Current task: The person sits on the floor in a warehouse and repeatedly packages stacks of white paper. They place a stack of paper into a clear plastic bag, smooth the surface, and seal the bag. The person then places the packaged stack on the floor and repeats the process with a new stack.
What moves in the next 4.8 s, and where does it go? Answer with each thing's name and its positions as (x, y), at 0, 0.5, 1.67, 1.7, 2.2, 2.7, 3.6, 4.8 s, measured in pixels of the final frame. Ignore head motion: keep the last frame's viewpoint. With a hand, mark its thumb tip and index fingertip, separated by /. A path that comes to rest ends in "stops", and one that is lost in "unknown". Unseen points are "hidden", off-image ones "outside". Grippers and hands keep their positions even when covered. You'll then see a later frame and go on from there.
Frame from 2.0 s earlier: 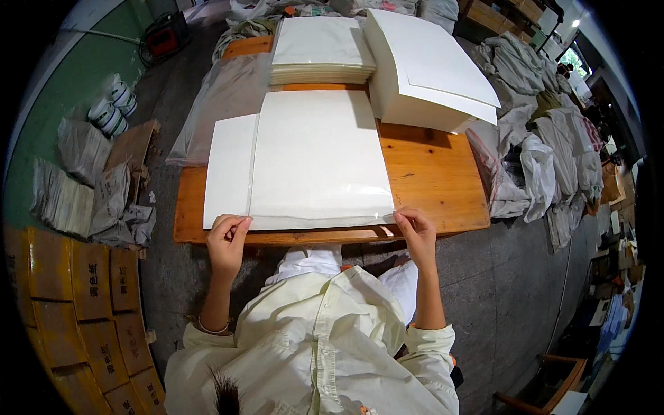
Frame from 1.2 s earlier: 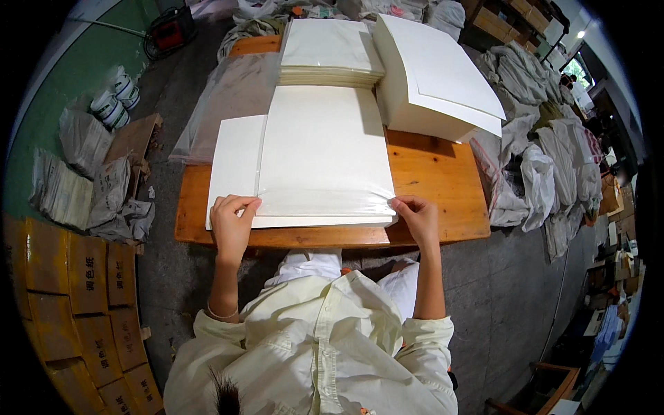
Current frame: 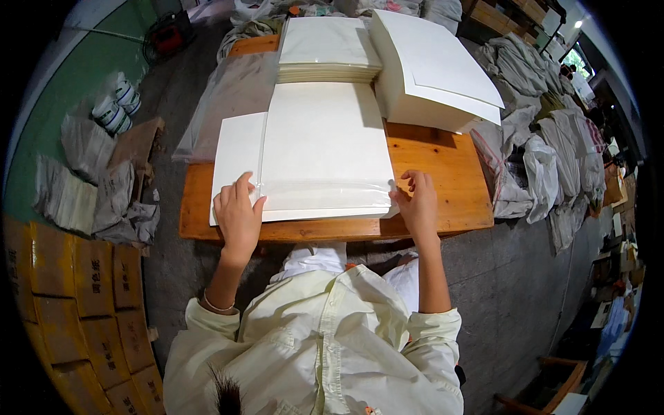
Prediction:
white paper pack in clear plastic: (327, 145) (327, 145) (326, 144) (327, 144) (326, 144) (325, 144) (322, 143) (327, 39)
left hand: (261, 197)/(254, 178) (271, 207)/(294, 198) (294, 210)/(270, 175) (292, 208)/(268, 174) (234, 171)/(248, 165) (234, 163)/(261, 167) (294, 245)/(287, 200) (291, 224)/(294, 204)
right hand: (396, 191)/(407, 177) (394, 197)/(387, 193) (373, 200)/(388, 177) (376, 199)/(393, 177) (391, 188)/(381, 176) (402, 198)/(414, 180) (406, 210)/(403, 205) (355, 65)/(352, 63)

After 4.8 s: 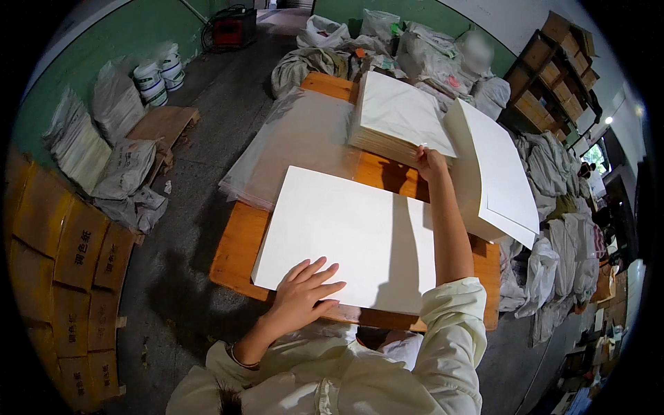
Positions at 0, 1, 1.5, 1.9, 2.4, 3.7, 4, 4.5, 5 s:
left hand: (334, 302)/(343, 284) (333, 303)/(339, 281) (375, 309)/(384, 268) (366, 306)/(380, 274) (368, 291)/(378, 271) (354, 270)/(345, 271) (355, 261)/(347, 266) (352, 247)/(340, 264) (364, 281)/(372, 264)
right hand: (421, 149)/(419, 146) (429, 238)/(444, 221) (449, 272)/(445, 256) (422, 296)/(431, 264) (423, 297)/(433, 266) (424, 299)/(435, 266) (425, 297)/(434, 267) (430, 291)/(421, 282) (428, 285)/(420, 290)

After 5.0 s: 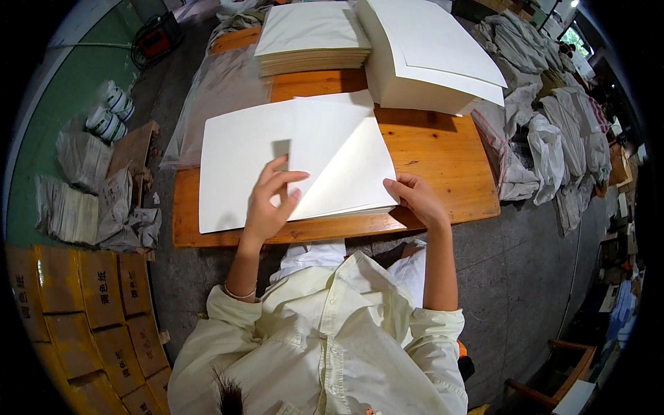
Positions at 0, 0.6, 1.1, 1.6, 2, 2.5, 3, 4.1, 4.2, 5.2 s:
left hand: (299, 193)/(302, 172) (321, 217)/(320, 176) (321, 209)/(322, 185) (309, 199)/(317, 177) (301, 188)/(306, 163) (297, 186)/(304, 160) (303, 191)/(307, 162) (322, 214)/(315, 166) (322, 215)/(317, 166) (315, 201)/(320, 179)
right hand: (386, 178)/(382, 188) (386, 179)/(381, 186) (383, 192)/(390, 161) stops

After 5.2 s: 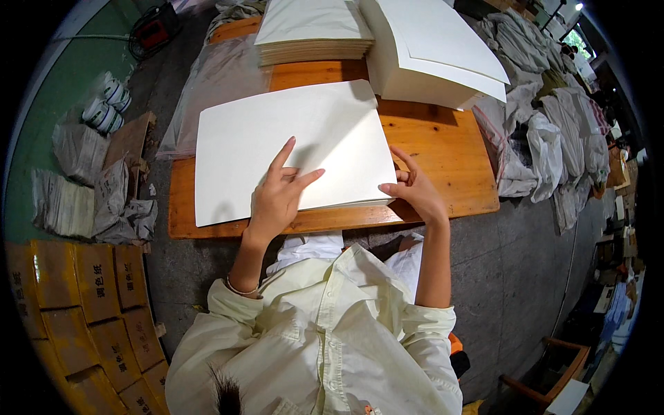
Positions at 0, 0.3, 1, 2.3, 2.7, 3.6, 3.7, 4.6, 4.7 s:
left hand: (314, 191)/(319, 170) (315, 199)/(319, 171) (300, 179)/(311, 160) (309, 189)/(326, 171) (308, 188)/(330, 172) (309, 189)/(333, 177) (310, 190)/(332, 175) (310, 191)/(329, 172) (311, 191)/(327, 171)

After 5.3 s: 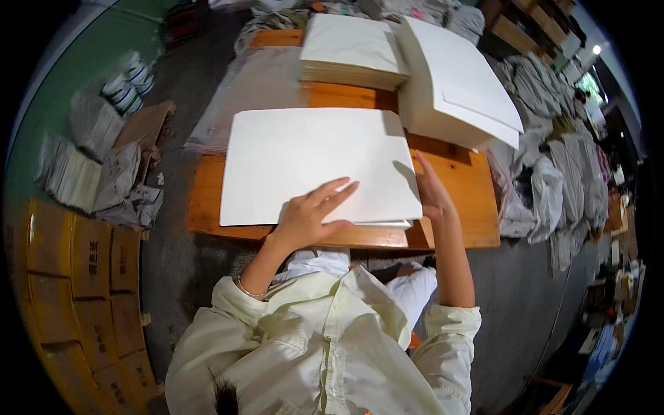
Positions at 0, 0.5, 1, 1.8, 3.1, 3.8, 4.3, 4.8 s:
sheaf of white paper sheets: (320, 164) (319, 164) (325, 165) (396, 206) (391, 256) (402, 229) stops
clear plastic bag: (254, 93) (255, 84) (255, 86) (240, 106) (304, 158) (305, 164) stops
left hand: (347, 221)/(355, 188) (227, 122)/(219, 124) (220, 109)/(215, 107) (177, 69)/(178, 93) (307, 180)/(304, 177) (300, 210)/(304, 197) (297, 218)/(304, 197) (291, 221)/(294, 198)
right hand: (418, 152)/(389, 165) (401, 178)/(398, 170) (404, 187)/(401, 178) (474, 269)/(470, 254) (468, 310)/(465, 295) (462, 291)/(461, 278) (463, 293)/(461, 281) (460, 299)/(458, 285)

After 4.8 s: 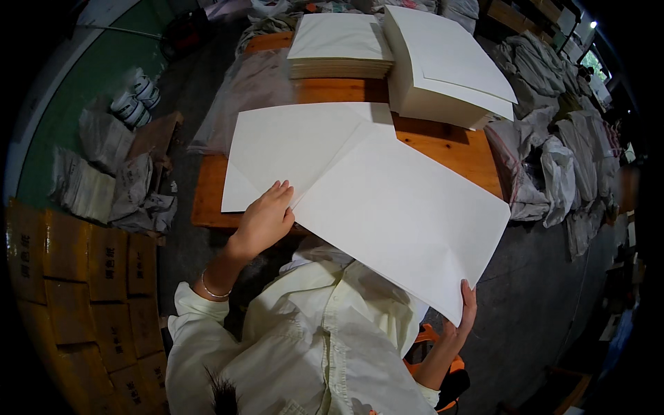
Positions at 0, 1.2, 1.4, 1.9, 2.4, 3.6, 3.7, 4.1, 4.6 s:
sheaf of white paper sheets: (400, 216) (383, 216) (377, 214) (375, 211) (362, 219) (361, 217) (360, 215) (342, 205) (323, 189)
clear plastic bag: (290, 151) (278, 138) (272, 136) (265, 134) (250, 142) (271, 145) (277, 146) (299, 167) (310, 178)
left hand: (287, 209)/(289, 188) (288, 181)/(289, 173) (291, 172)/(292, 159) (308, 158)/(308, 136) (311, 141)/(315, 120) (303, 163)/(307, 134) (312, 169)/(317, 140) (325, 184)/(333, 152) (339, 196)/(346, 162)
right hand: (465, 281)/(464, 268) (420, 284)/(422, 267) (416, 284)/(419, 267) (420, 285)/(423, 268) (414, 290)/(416, 273) (398, 290)/(403, 268) (397, 289)/(402, 267) (374, 281)/(381, 261) (366, 247)/(360, 229)

